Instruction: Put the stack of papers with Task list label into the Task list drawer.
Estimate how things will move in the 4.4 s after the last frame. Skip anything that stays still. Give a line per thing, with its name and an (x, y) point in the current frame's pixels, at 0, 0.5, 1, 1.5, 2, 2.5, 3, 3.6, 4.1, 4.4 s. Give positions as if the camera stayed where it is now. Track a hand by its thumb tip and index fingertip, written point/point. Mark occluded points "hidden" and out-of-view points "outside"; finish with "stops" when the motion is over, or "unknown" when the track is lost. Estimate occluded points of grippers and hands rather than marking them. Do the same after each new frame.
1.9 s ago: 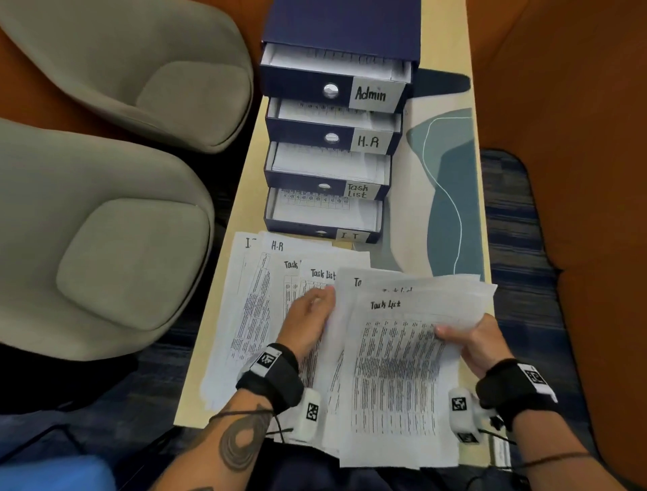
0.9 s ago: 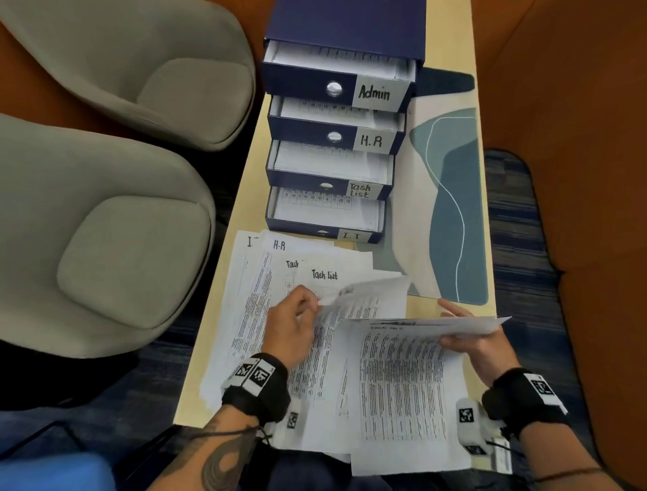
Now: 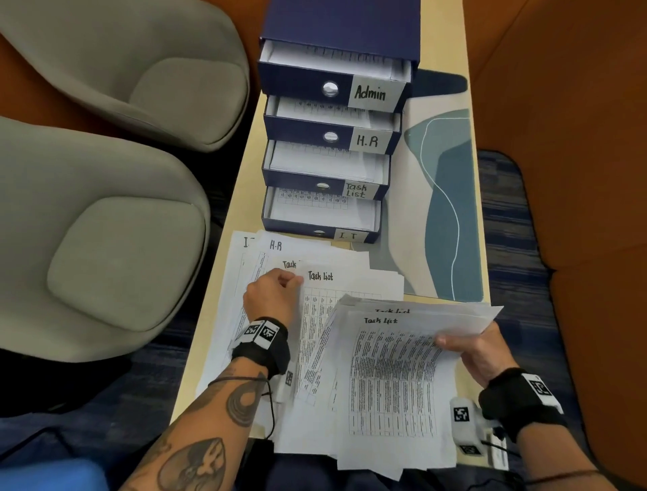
stack of papers labeled Task list: (392, 383) (392, 383) (391, 384) (384, 393) (418, 302) (438, 347) (470, 301) (453, 342) (445, 303) (436, 317)
left hand: (297, 274)/(294, 278) (315, 291)/(297, 262) (317, 292)/(317, 297) (339, 315)/(352, 310) (363, 300)/(364, 304) (353, 305)/(366, 296) (392, 292)/(389, 287) (377, 338)/(371, 313) (390, 313)/(384, 295) (391, 328)/(373, 307)
right hand: (432, 342)/(437, 313) (434, 345)/(435, 315) (431, 344)/(433, 314) (421, 342)/(419, 328) (456, 306)/(456, 278) (461, 315)/(449, 294) (459, 320)/(489, 298) (473, 343)/(464, 326) (449, 323)/(469, 299) (460, 314)/(472, 280)

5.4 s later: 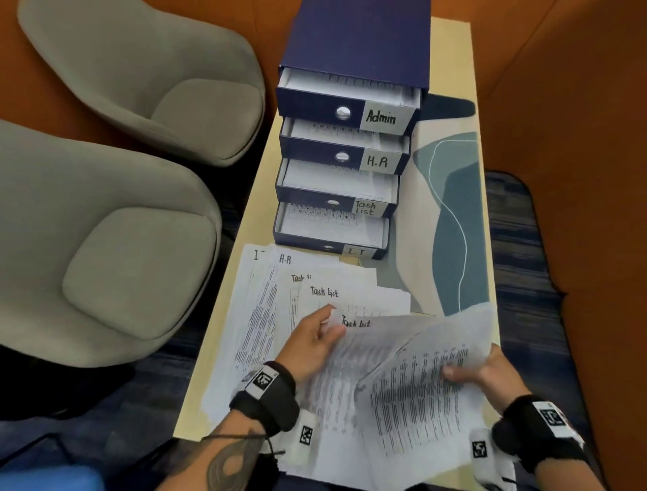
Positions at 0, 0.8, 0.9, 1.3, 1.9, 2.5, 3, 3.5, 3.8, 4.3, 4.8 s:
stack of papers labeled Task list: (417, 395) (420, 375) (419, 377) (422, 385) (411, 391) (415, 380) (402, 387) (413, 392) (422, 397) (427, 398) (422, 396)
left hand: (348, 325)/(349, 316) (313, 303)/(308, 312) (310, 302)/(308, 312) (340, 330)/(328, 309) (339, 323)/(328, 301) (315, 302)/(312, 298) (346, 333)/(337, 312) (355, 314)/(348, 334) (339, 320)/(313, 298) (325, 314)/(298, 293) (345, 315)/(347, 320)
right hand: (441, 378)/(443, 353) (446, 366)/(451, 348) (445, 367)/(450, 348) (450, 376)/(454, 355) (442, 377)/(446, 355) (457, 370)/(469, 342) (434, 356)/(438, 330) (445, 371)/(446, 345) (464, 374)/(480, 375) (477, 383)/(484, 380) (458, 381)/(475, 377)

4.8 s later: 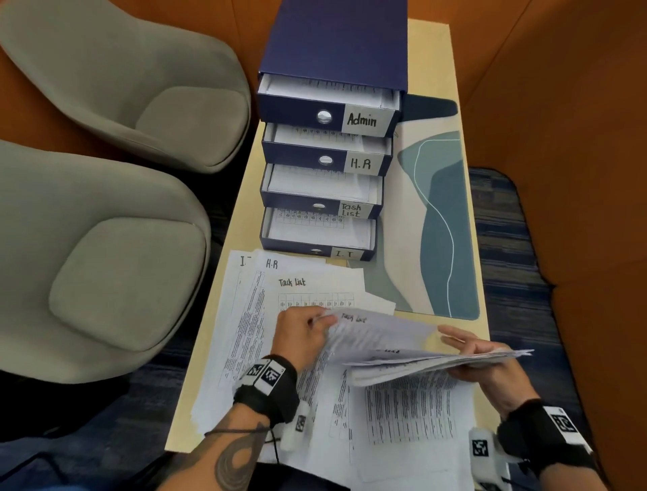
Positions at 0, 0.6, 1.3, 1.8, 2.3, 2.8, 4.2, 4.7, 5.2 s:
stack of papers labeled Task list: (412, 395) (400, 385) (411, 390) (414, 385) (417, 396) (415, 386) (402, 300) (394, 298) (400, 282)
left hand: (334, 317)/(336, 322) (308, 287)/(312, 297) (312, 296)/(296, 292) (319, 303)/(313, 303) (381, 345)/(392, 363) (307, 320)/(276, 301) (328, 301)/(314, 291) (315, 320)/(312, 286) (312, 293)/(307, 275)
right hand: (447, 378)/(464, 373) (433, 355)/(438, 330) (444, 356)/(448, 336) (450, 360)/(451, 344) (445, 352)/(437, 314) (445, 352)/(448, 305) (456, 329)/(461, 316) (475, 314)/(482, 276) (499, 298)/(487, 302)

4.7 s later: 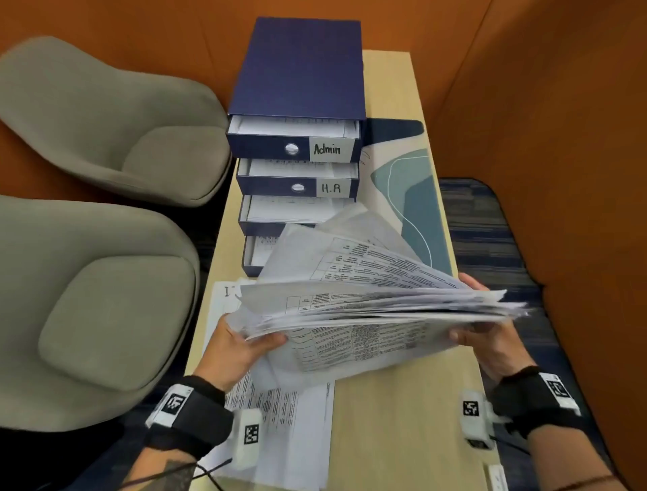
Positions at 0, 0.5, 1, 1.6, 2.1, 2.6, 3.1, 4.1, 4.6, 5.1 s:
stack of papers labeled Task list: (369, 314) (370, 298) (367, 300) (351, 317) (345, 303) (348, 297) (354, 324) (322, 306) (331, 307) (353, 298)
left hand: (293, 343)/(288, 310) (281, 317)/(275, 300) (274, 295)/(273, 281) (281, 286)/(276, 288) (254, 290)/(259, 258) (278, 322)/(292, 282) (303, 328)/(314, 327) (286, 306)/(278, 291) (294, 317)/(284, 299) (299, 301)/(290, 309)
right hand: (447, 322)/(453, 284) (471, 304)/(460, 309) (440, 331)/(437, 316) (384, 335)/(399, 317) (401, 323)/(405, 315) (419, 323)/(416, 297) (369, 349)/(369, 330) (355, 314)/(362, 311) (356, 320)/(369, 304) (384, 319)/(425, 286)

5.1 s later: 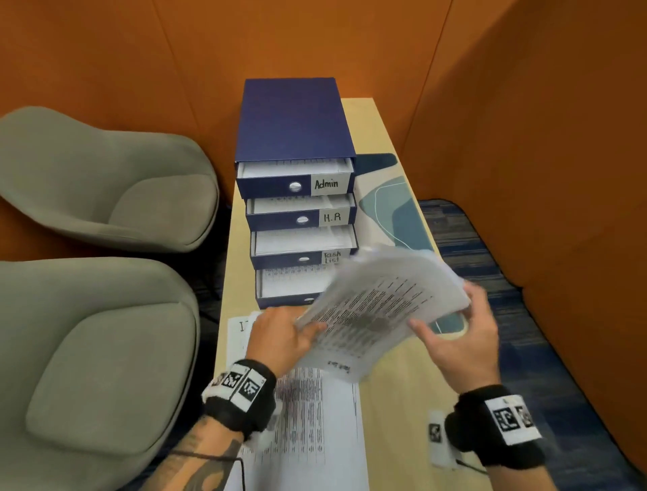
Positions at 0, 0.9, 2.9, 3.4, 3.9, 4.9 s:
stack of papers labeled Task list: (376, 309) (350, 351) (324, 225) (416, 350) (373, 327) (302, 248)
left hand: (326, 319)/(317, 329) (297, 354)/(290, 343) (273, 214)/(280, 211) (390, 363)/(394, 357) (329, 310)/(332, 301) (265, 268)/(266, 275)
right hand: (407, 323)/(438, 288) (408, 358)/(407, 344) (365, 256)/(364, 233) unknown

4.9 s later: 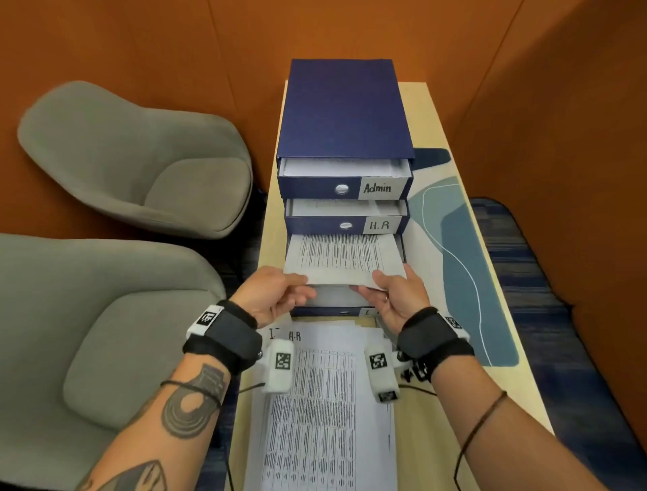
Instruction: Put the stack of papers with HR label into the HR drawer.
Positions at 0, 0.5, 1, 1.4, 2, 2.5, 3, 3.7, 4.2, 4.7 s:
stack of papers labeled Task list: (344, 258) (346, 246) (334, 247) (342, 248) stops
stack of papers labeled H.R: (323, 410) (323, 410) (323, 410) (337, 425) (374, 441) (405, 447) (418, 451) (400, 456) (410, 458) (418, 457)
left hand: (302, 280)/(303, 286) (309, 243)/(308, 257) (295, 298)/(291, 300) (305, 377)/(282, 370) (330, 395)/(317, 389) (363, 397)/(342, 371) (333, 381)/(322, 360) (363, 392)/(350, 408) (352, 400)/(354, 411) (329, 398)/(282, 371)
right hand: (374, 278)/(378, 264) (382, 248)/(382, 240) (365, 274)/(362, 257) (376, 387)/(401, 373) (423, 406)/(423, 397) (452, 398)/(448, 391) (472, 404)/(466, 395) (443, 397)/(445, 379) (466, 393)/(457, 379) (461, 410)/(459, 389)

